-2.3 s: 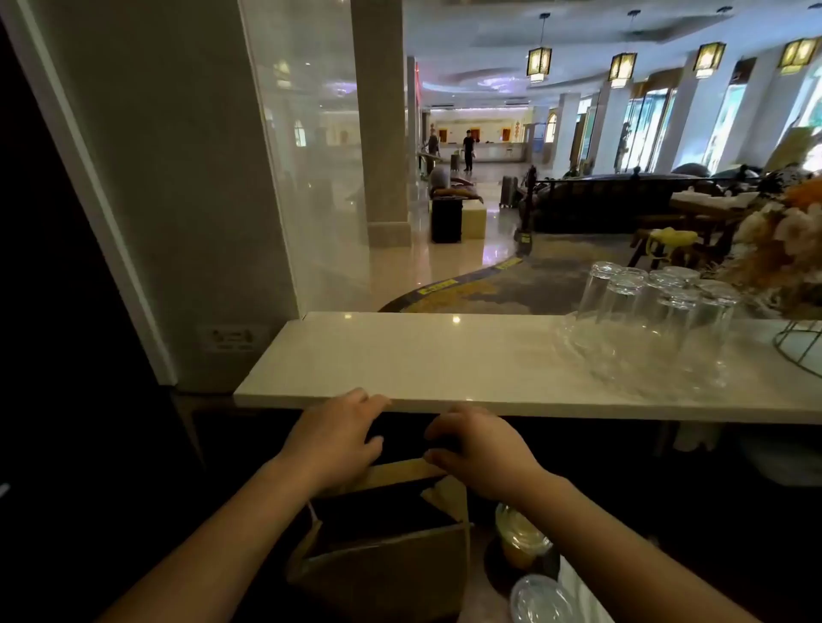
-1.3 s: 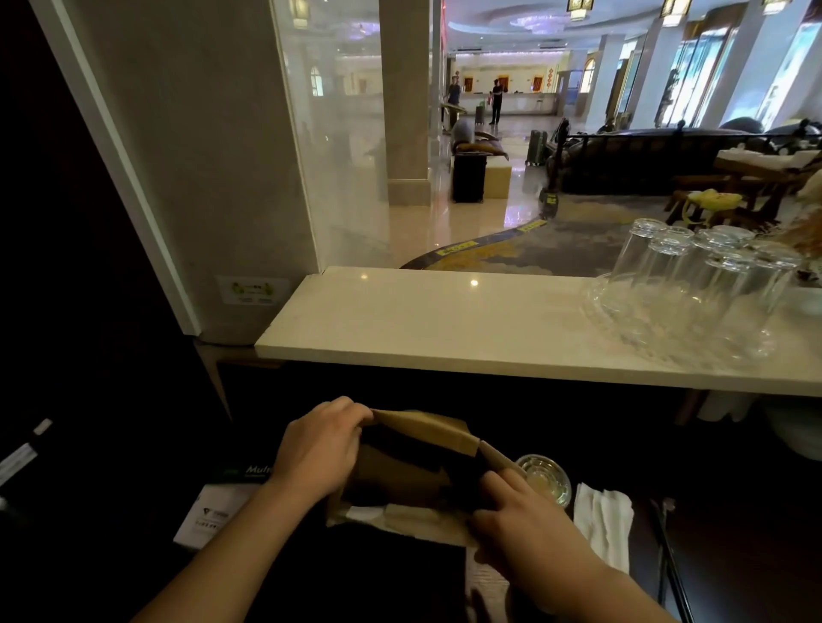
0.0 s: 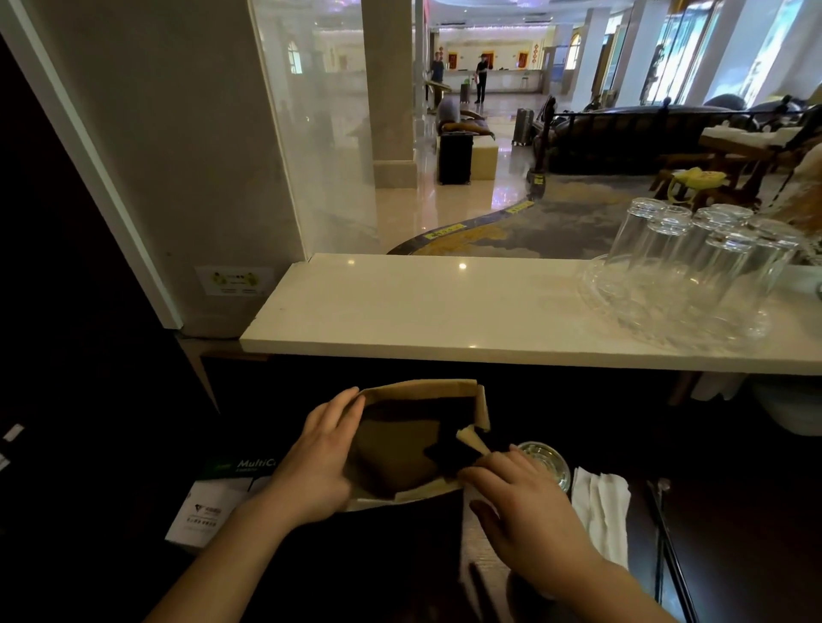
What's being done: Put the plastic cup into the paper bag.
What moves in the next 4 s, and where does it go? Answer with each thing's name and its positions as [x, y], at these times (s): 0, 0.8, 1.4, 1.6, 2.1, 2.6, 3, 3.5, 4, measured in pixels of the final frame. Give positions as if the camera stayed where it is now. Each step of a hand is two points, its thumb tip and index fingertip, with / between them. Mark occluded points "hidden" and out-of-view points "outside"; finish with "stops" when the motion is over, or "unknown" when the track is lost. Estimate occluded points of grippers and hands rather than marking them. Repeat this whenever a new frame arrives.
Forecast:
brown paper bag: [408, 452] [408, 442] [413, 429] [402, 430] [405, 418] [409, 427] [405, 425] [408, 427] [411, 433]
plastic cup with frosted lid: hidden [545, 538] [377, 429] [369, 432] [362, 435] [371, 430] [379, 426] stops
lidded plastic cup of yellow drink: [542, 465] [542, 465] [542, 465] [542, 465] [542, 465] [542, 465] [542, 465] [529, 470] [525, 462]
left hand: [340, 471]/[361, 389] [349, 477]/[357, 387] [388, 479]/[360, 383] [362, 473]/[350, 383] [348, 458]/[352, 375] [365, 464]/[356, 380] [365, 461]/[352, 383] [370, 461]/[353, 382] [378, 470]/[353, 385]
right hand: [477, 509]/[459, 481] [524, 565]/[540, 486] [368, 457]/[372, 387] [369, 463]/[373, 408] [366, 458]/[368, 402] [361, 461]/[362, 407] [379, 437]/[372, 423] [511, 460]/[522, 416] [508, 482]/[521, 424]

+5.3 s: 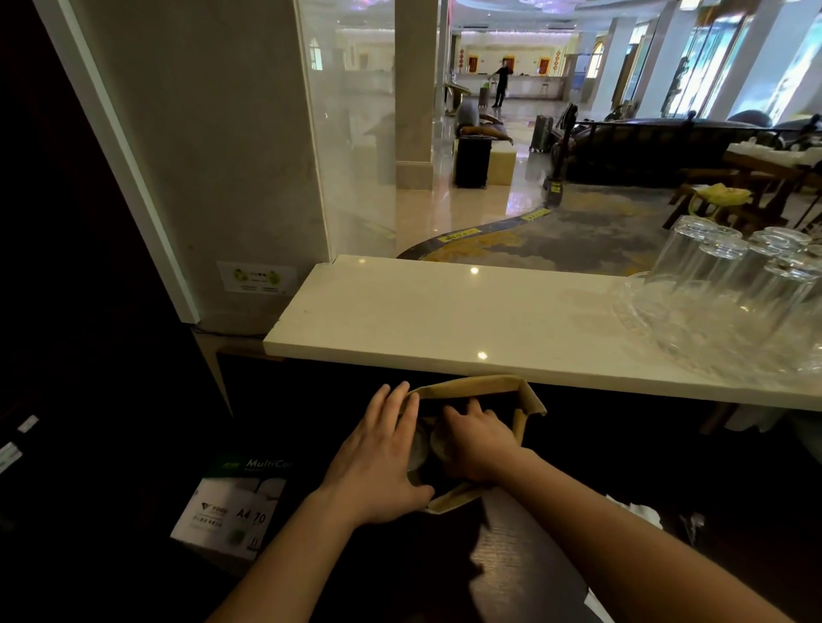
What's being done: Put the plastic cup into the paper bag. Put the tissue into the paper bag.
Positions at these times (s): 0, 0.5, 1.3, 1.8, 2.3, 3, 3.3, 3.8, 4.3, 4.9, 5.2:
brown paper bag: [469, 443] [464, 442] [462, 441] [456, 436] [447, 436] [450, 438] [452, 439] [453, 440] [447, 446] [449, 442] [451, 438]
lidded plastic cup of yellow drink: [443, 441] [443, 441] [444, 445] [451, 444] [460, 443] [460, 443] [460, 443] [460, 443] [460, 443] hidden hidden
white tissue: [638, 518] [638, 518] [638, 518] [638, 518] [638, 518] [627, 574] [627, 574] [617, 511] [532, 395] [426, 451] [418, 444]
left hand: [436, 487]/[416, 390] [432, 478]/[411, 384] [432, 472]/[408, 380] [426, 470]/[401, 381] [429, 461]/[396, 382] [427, 474]/[399, 391] [430, 475]/[402, 391] [432, 477]/[404, 393] [430, 477]/[400, 392] [428, 485]/[387, 388] [427, 481]/[391, 384]
right hand: [440, 467]/[445, 413] [434, 467]/[447, 409] [431, 471]/[442, 413] [437, 431]/[429, 424] [551, 480]/[543, 463] [650, 561]/[661, 559] [640, 572]/[653, 570] [632, 519]/[632, 514] [562, 404]/[559, 399] [458, 437]/[445, 432] [440, 425]/[434, 422]

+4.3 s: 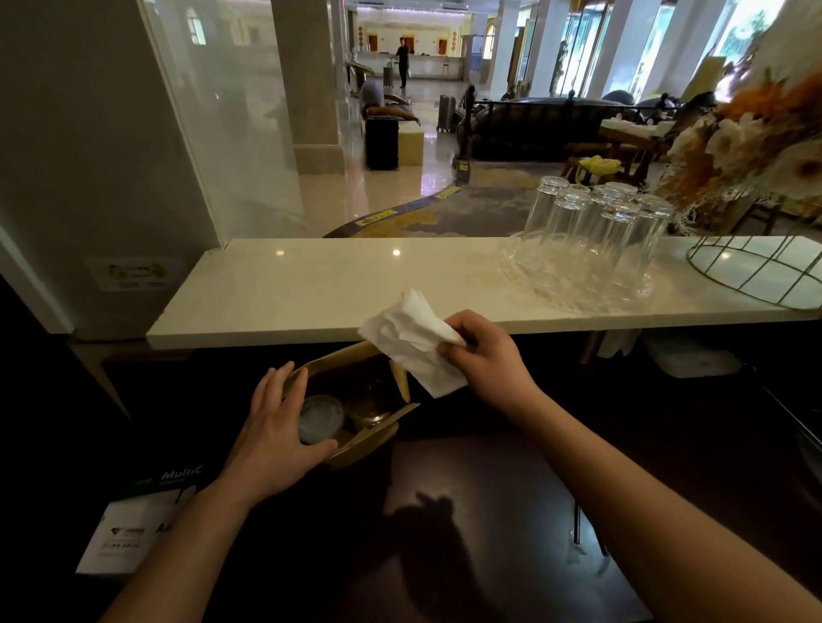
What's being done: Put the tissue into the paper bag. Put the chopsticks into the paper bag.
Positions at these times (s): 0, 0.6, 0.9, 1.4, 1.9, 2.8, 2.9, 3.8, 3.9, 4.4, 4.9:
white tissue: [415, 342] [332, 413] [328, 411] [334, 412] [327, 412] [339, 407] stops
pair of black chopsticks: [587, 532] [587, 532] [587, 532] [587, 532] [587, 532] [587, 532] [587, 532] [584, 485] [584, 487] [566, 477] [538, 430]
left hand: [338, 437]/[301, 363] [334, 443]/[288, 362] [335, 441]/[292, 357] [335, 435]/[292, 354] [335, 435]/[293, 352] [342, 430]/[289, 352] [345, 426]/[290, 352] [352, 424]/[296, 358] stops
right hand: [445, 347]/[440, 342] [362, 396]/[351, 394] [348, 390]/[344, 389] [352, 397]/[345, 394] [346, 407]/[332, 390] [388, 367]/[380, 357] [415, 375]/[409, 365] [560, 493]/[583, 494] [570, 490]/[582, 491] [562, 483]/[572, 486] [533, 442]/[535, 437]

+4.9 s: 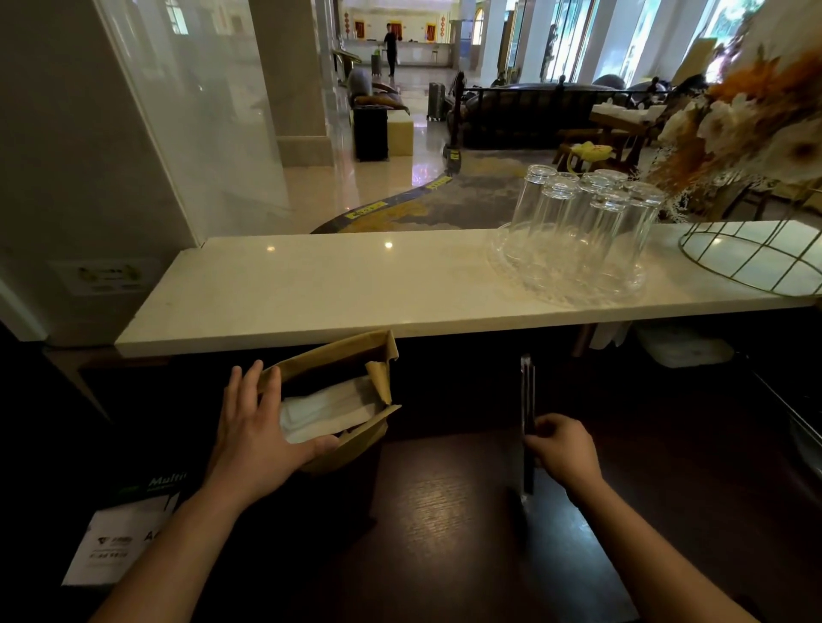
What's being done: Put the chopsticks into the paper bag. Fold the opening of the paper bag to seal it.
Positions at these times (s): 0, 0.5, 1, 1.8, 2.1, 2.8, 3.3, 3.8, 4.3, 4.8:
brown paper bag: [337, 402] [331, 405] [322, 410] [329, 401] [327, 401] [321, 400] [325, 405] [320, 410] [324, 414] [337, 447]
pair of black chopsticks: [528, 429] [455, 346] [329, 361] [315, 417] [314, 414] [305, 407] [318, 402] hidden hidden hidden
left hand: [335, 436]/[272, 363] [332, 441]/[270, 362] [321, 447]/[261, 359] [319, 450]/[257, 355] [318, 449]/[261, 354] [304, 429]/[249, 355] [297, 448]/[241, 391] [271, 410]/[252, 395] [259, 405]/[258, 393] [276, 436]/[260, 410]
right hand: [524, 441]/[526, 435] [443, 365]/[442, 355] [333, 367]/[322, 361] [351, 413]/[344, 402] [341, 413]/[339, 403] [331, 402]/[311, 396] [385, 427]/[400, 355] [367, 382]/[369, 367] [379, 376]/[376, 371] [393, 409]/[389, 387]

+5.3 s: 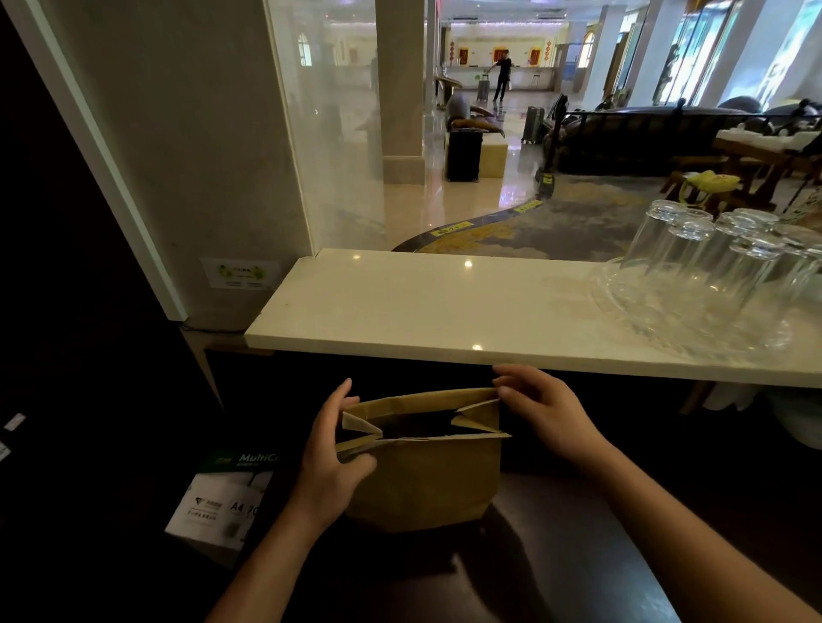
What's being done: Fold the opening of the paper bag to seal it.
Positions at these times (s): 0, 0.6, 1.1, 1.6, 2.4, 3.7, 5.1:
left hand: [374, 454]/[355, 384] [392, 420]/[360, 374] [394, 431]/[361, 380] [388, 428]/[348, 379] [374, 419]/[369, 392] [449, 396]/[443, 397] [400, 415]/[393, 417]
right hand: [505, 389]/[493, 369] [426, 408]/[412, 385] [424, 364]/[432, 371] [363, 384]/[374, 385] [479, 407]/[479, 385] [480, 401]/[475, 398] [470, 417]/[474, 415]

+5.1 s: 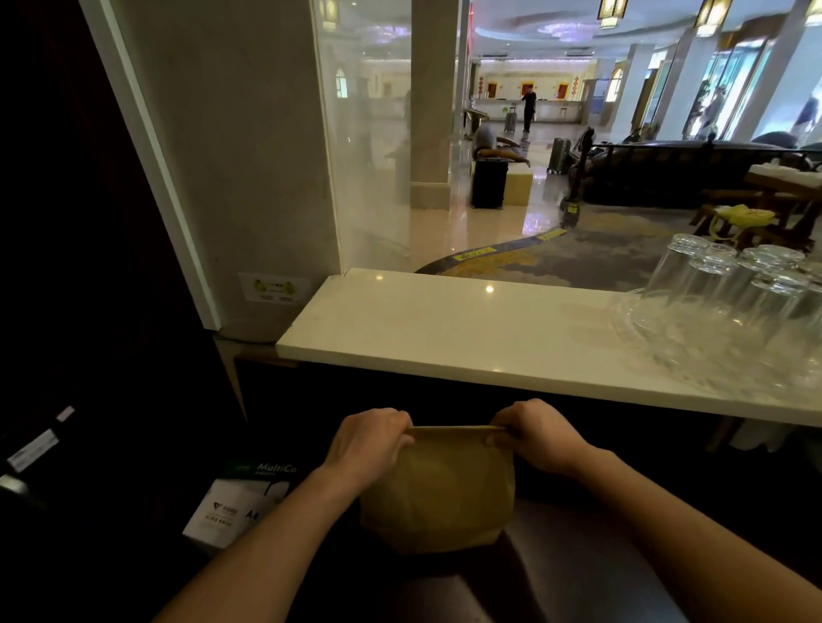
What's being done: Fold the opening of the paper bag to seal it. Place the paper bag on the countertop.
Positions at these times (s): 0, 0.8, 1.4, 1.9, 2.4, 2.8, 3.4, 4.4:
brown paper bag: [439, 488] [443, 487] [440, 485] [442, 483] [443, 486] [441, 486] [498, 422] [521, 280]
left hand: [417, 430]/[411, 431] [388, 429]/[388, 440] [391, 426]/[394, 435] [391, 425]/[395, 429] [407, 418]/[409, 417] [389, 432]/[411, 423] [415, 341]/[412, 332] [424, 339]/[418, 333]
right hand: [486, 437]/[489, 435] [495, 435]/[494, 433] [467, 423]/[468, 420] [502, 435]/[495, 422] [475, 430]/[474, 428] [454, 426]/[444, 427] [526, 361]/[506, 356] [553, 203]/[534, 201]

